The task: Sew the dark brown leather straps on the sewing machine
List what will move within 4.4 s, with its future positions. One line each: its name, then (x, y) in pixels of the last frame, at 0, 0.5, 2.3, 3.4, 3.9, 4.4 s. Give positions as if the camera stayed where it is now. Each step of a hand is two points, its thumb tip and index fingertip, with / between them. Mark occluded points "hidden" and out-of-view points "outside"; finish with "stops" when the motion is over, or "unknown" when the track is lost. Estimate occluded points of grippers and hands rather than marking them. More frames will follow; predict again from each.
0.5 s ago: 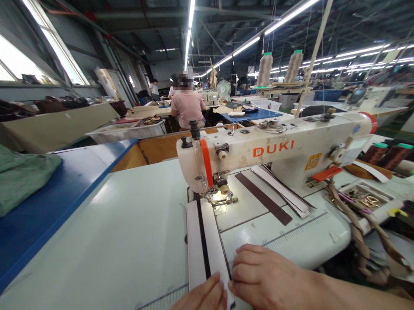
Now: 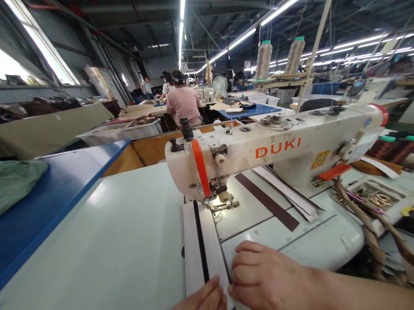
zipper panel with two white-backed strips: (202, 250) (199, 221) (160, 283) (149, 180) hidden hidden
right hand: (237, 302)/(237, 301) (223, 243)/(224, 244) (204, 268)/(202, 275) unknown

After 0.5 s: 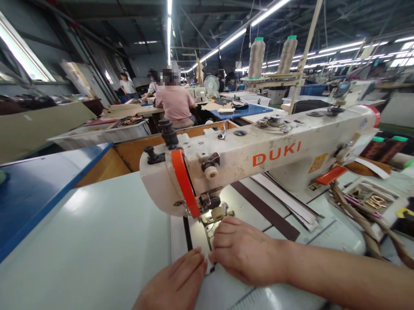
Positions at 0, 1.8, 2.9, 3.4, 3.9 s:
zipper panel with two white-backed strips: (189, 239) outside (130, 193) hidden hidden
left hand: (192, 280)/(207, 267) outside/(152, 308) (115, 248)/(123, 221) outside unknown
right hand: (218, 264)/(219, 265) outside unknown

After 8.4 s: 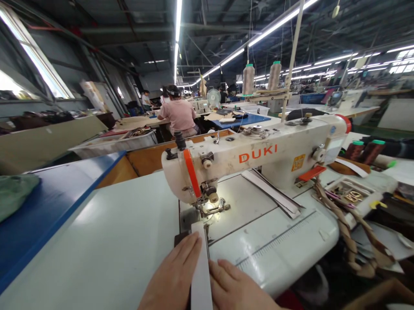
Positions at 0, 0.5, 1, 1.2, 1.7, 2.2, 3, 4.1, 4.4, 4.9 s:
dark brown leather zipper panel: (191, 271) (190, 263) (190, 263) (190, 263) (191, 270) (192, 276) (197, 259) (195, 260) (195, 270) (193, 265)
dark brown leather strap with white backing: (201, 271) (200, 263) (200, 263) (200, 264) (201, 268) (202, 274) (203, 257) (204, 261) (209, 267) (208, 261)
left hand: (183, 264)/(201, 243) (183, 267)/(201, 242) (183, 267)/(202, 238) (183, 266)/(202, 239) (182, 260)/(202, 240) (184, 260)/(202, 240) (192, 244)/(203, 230) (198, 231)/(204, 223) (199, 273)/(208, 249) unknown
right hand: (205, 300)/(194, 283) (205, 294)/(194, 281) (203, 293)/(194, 282) (204, 294)/(194, 283) (204, 296)/(201, 280) (207, 276)/(208, 276) (205, 263)/(207, 260) (204, 251)/(208, 251) (216, 265)/(208, 256) (236, 307)/(230, 305)

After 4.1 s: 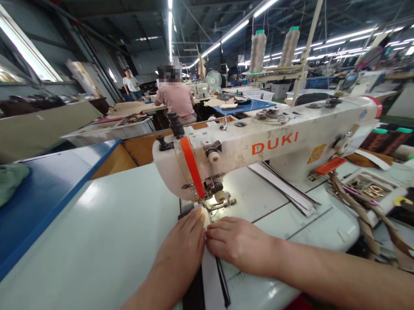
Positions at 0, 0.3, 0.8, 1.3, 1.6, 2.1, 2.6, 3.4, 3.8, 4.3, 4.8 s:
dark brown leather zipper panel: (199, 260) (200, 273) (197, 269) (196, 262) (195, 272) (196, 265) (196, 251) (196, 249) (196, 257) (199, 273) (201, 258)
dark brown leather strap with white backing: (210, 261) (215, 269) (214, 263) (211, 256) (211, 263) (209, 261) (206, 252) (206, 249) (207, 254) (208, 270) (210, 256)
left hand: (201, 230)/(208, 219) (204, 276)/(213, 248) unknown
right hand: (209, 251)/(213, 249) (223, 267)/(213, 256) outside outside/(227, 295) outside (213, 275)/(215, 269) (200, 284)/(212, 278) (200, 280)/(214, 277) (205, 281)/(211, 272) (209, 258)/(212, 257) (209, 245)/(215, 246)

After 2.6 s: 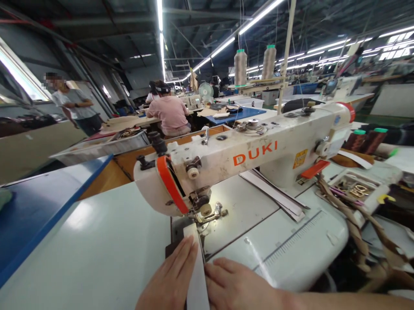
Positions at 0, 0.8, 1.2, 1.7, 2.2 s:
dark brown leather zipper panel: (187, 271) (186, 269) (187, 278) (189, 296) (192, 279)
dark brown leather strap with white backing: (197, 271) (197, 268) (198, 274) (199, 292) (202, 275)
left hand: (177, 277)/(200, 246) (178, 274)/(199, 245) (178, 275)/(198, 248) (178, 274)/(198, 248) (186, 257)/(201, 236)
right hand: (191, 308)/(205, 300) (191, 304)/(206, 299) (197, 305)/(203, 294) (200, 278)/(203, 277) (200, 263)/(207, 264)

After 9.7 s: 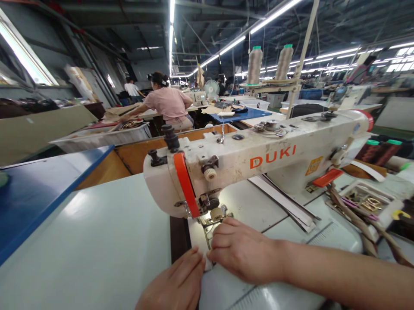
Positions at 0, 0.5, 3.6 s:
dark brown leather zipper panel: (183, 243) (190, 229) (186, 236)
dark brown leather strap with white backing: (199, 239) (199, 222) (171, 246)
left hand: (195, 284)/(208, 268) (191, 238)/(199, 230) (180, 216)/(178, 211)
right hand: (214, 263)/(216, 265) (209, 240)/(213, 243) unknown

